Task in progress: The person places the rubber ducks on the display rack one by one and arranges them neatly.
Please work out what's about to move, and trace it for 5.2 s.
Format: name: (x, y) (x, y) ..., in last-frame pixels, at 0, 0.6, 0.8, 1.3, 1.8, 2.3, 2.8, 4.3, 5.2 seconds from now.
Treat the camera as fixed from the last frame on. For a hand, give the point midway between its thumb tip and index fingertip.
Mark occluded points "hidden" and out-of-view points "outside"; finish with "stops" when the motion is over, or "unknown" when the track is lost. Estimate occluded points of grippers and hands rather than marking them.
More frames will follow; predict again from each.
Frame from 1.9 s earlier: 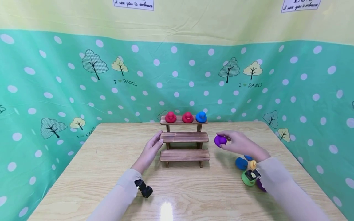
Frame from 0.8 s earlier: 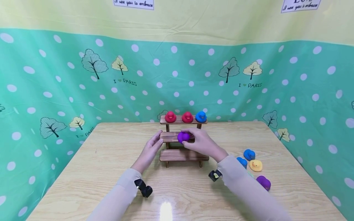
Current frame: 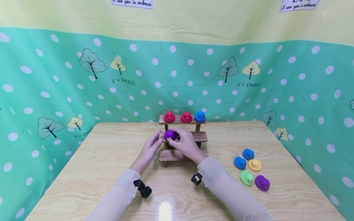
right hand: (166, 135) (165, 135) (165, 135) (167, 136) (176, 138) (188, 140) (201, 143) (235, 162) (237, 163)

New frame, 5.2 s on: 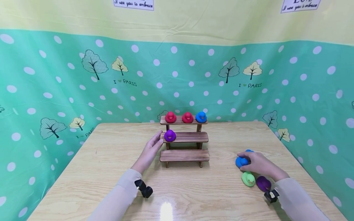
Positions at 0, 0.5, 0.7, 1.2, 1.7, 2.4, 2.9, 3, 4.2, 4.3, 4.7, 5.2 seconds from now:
blue rubber duck: (242, 162) (240, 158) (239, 155) (232, 149) (222, 145) (202, 139) (189, 136) (188, 136) stops
right hand: (238, 164) (236, 159) (235, 156) (229, 150) (218, 144) (198, 139) (186, 136) (184, 136) (182, 135) (182, 135) (183, 135) (185, 137)

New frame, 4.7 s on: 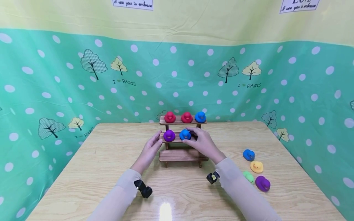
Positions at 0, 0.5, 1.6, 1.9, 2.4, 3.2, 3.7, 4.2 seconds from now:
light green rubber duck: (249, 177) (249, 177) (249, 177) (249, 177) (249, 177) (247, 178) (247, 177) (243, 172)
right hand: (182, 135) (184, 136) (208, 143) (217, 149) (230, 166) (240, 181) (241, 182) (238, 175)

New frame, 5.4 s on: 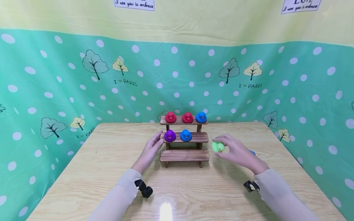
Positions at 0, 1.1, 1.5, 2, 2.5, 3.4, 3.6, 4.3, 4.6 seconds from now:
light green rubber duck: (218, 147) (201, 137) stops
right hand: (213, 148) (198, 137) (197, 136) (198, 136) (205, 137) (232, 140) (237, 143) (248, 155) (248, 155)

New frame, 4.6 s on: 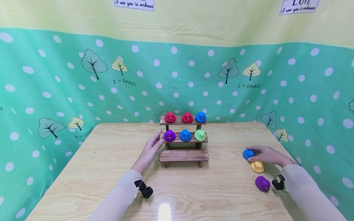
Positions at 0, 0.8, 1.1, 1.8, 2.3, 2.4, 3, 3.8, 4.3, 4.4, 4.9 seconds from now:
blue rubber duck: (248, 155) (248, 154) (246, 150) (236, 147) (222, 149) (218, 149) (200, 154) (176, 155) (170, 155) stops
right hand: (247, 155) (247, 154) (245, 152) (234, 148) (219, 150) (216, 150) (196, 155) (172, 155) (165, 155) stops

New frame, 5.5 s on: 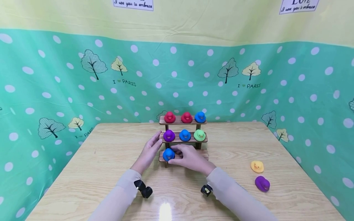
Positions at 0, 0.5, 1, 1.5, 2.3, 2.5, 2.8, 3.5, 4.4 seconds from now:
right hand: (167, 155) (175, 157) (185, 159) (201, 159) (232, 157) (238, 158) (245, 161) (254, 166) (254, 165)

